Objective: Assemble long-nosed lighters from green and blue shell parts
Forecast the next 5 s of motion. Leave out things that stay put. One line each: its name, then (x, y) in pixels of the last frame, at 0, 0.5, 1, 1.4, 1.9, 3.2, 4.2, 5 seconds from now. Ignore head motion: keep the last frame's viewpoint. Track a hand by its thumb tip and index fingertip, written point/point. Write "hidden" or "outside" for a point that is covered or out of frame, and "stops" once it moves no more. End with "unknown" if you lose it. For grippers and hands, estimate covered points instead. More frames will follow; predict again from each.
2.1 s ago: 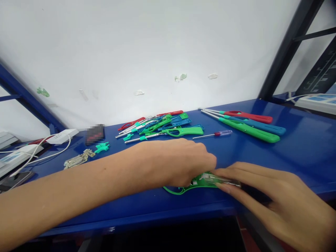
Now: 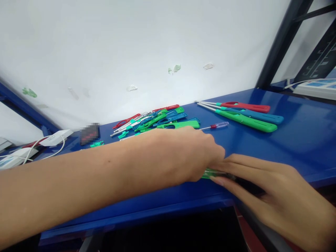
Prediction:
open green lighter shell with metal nozzle: (204, 176) (200, 175) (183, 177) (177, 171) (173, 173) (173, 173) (173, 174) (171, 172)
clear lighter fuel tank: (220, 174) (219, 173) (215, 172) (210, 168) (201, 167) stops
left hand: (196, 164)/(200, 170) (188, 169)/(195, 175) (178, 159)/(182, 168) (172, 158)/(175, 166) (173, 160)/(176, 169) (173, 160)/(179, 166) (172, 164)/(176, 173) (170, 159)/(175, 167)
right hand: (215, 176)/(205, 177) (216, 175)/(204, 175) (214, 174)/(199, 166) (208, 170)/(196, 167) (198, 168)/(190, 167) (197, 168)/(190, 163) (200, 168)/(191, 163) (201, 166)/(194, 163)

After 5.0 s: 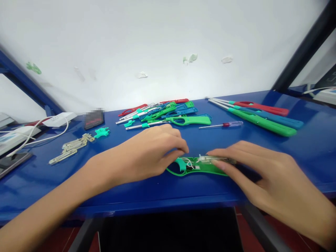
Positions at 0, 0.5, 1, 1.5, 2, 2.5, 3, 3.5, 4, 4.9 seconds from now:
open green lighter shell with metal nozzle: (181, 165) (184, 170) (198, 167) (183, 166) (179, 163) (184, 169) (183, 167) (181, 166) (179, 168) (178, 169)
clear lighter fuel tank: (216, 161) (226, 161) (228, 164) (226, 163) (220, 163) (223, 165) (223, 165) (219, 164) (210, 157) (207, 157)
left hand: (182, 151)/(185, 160) (185, 154)/(188, 165) (184, 157)/(190, 171) (183, 152)/(185, 162) (187, 153)/(190, 160) (181, 147)/(186, 164) (181, 152)/(183, 162) (180, 150)/(186, 156) (181, 153)/(187, 157) (179, 155)/(178, 159)
right hand: (216, 162)/(206, 158) (230, 162)/(220, 163) (229, 166)/(219, 165) (228, 165)/(219, 164) (220, 167)/(211, 163) (222, 169)/(214, 165) (223, 168)/(214, 164) (219, 167)/(210, 163) (211, 160)/(202, 156) (208, 161)/(200, 157)

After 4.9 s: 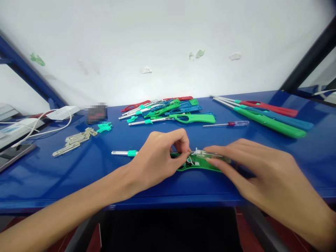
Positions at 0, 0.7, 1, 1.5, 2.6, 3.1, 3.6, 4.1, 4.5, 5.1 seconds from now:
left hand: (183, 152)/(182, 156) (182, 151)/(179, 156) (182, 152)/(178, 157) (184, 152)/(191, 157) (185, 151)/(192, 158) (184, 152)/(190, 159) (185, 150)/(191, 159) (187, 151)/(191, 158) (185, 171)/(187, 158) (186, 172)/(190, 158)

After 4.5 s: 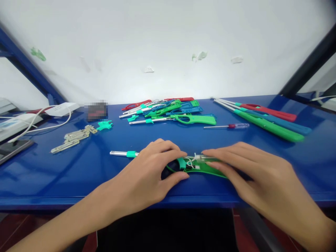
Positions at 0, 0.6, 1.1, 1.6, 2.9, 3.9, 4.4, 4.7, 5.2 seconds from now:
clear lighter fuel tank: (209, 159) (209, 160) (209, 161) (210, 163) (213, 163) (214, 164) (214, 164) (215, 165) (219, 168)
left hand: (185, 172)/(187, 158) (187, 172)/(191, 159) (187, 172)/(193, 159) (187, 172)/(196, 162) (186, 172)/(195, 163) (186, 175)/(197, 168) (186, 173)/(198, 163) (187, 173)/(193, 163) (184, 172)/(193, 160)
right hand: (215, 161)/(203, 157) (214, 162)/(203, 160) (213, 163)/(200, 158) (210, 164)/(199, 163) (214, 161)/(205, 165) (211, 165)/(204, 168) (211, 166)/(204, 170) (211, 168)/(204, 170) (212, 174)/(207, 168)

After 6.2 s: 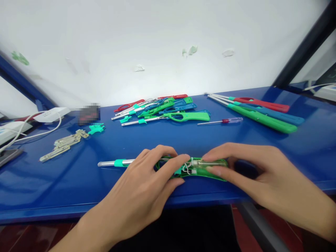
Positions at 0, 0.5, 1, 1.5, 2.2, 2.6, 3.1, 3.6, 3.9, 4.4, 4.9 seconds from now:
clear lighter fuel tank: (210, 164) (210, 164) (208, 166) (202, 167) (208, 167) stops
left hand: (175, 173)/(188, 159) (173, 176)/(193, 167) (174, 178)/(192, 169) (180, 177)/(196, 170) (181, 179)/(192, 165) (180, 178)/(194, 167) (181, 178)/(192, 169) (181, 179)/(190, 148) (154, 166)/(162, 151) (139, 168)/(146, 160) (137, 163)/(152, 166)
right hand: (205, 167)/(201, 168) (207, 169)/(199, 168) (208, 169)/(193, 171) (208, 168)/(191, 167) (205, 174)/(194, 171) (205, 171)/(195, 170) (204, 172)/(194, 171) (203, 172)/(194, 171) (202, 175)/(190, 167) (205, 180)/(196, 170) (207, 181)/(198, 171)

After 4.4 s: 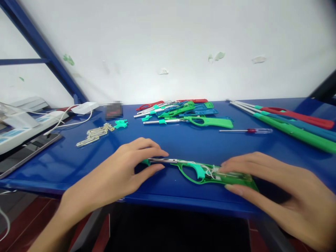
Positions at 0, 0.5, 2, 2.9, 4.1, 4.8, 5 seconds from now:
open green lighter shell with metal nozzle: (192, 170) (193, 170) (194, 170) (194, 169) (200, 167) (193, 169) (192, 170)
left hand: (162, 164)/(168, 158) (161, 159)/(174, 164) (169, 162)/(176, 162) (173, 165)/(185, 164) (206, 178)/(214, 177) (112, 119)/(115, 122) (122, 119)/(126, 121)

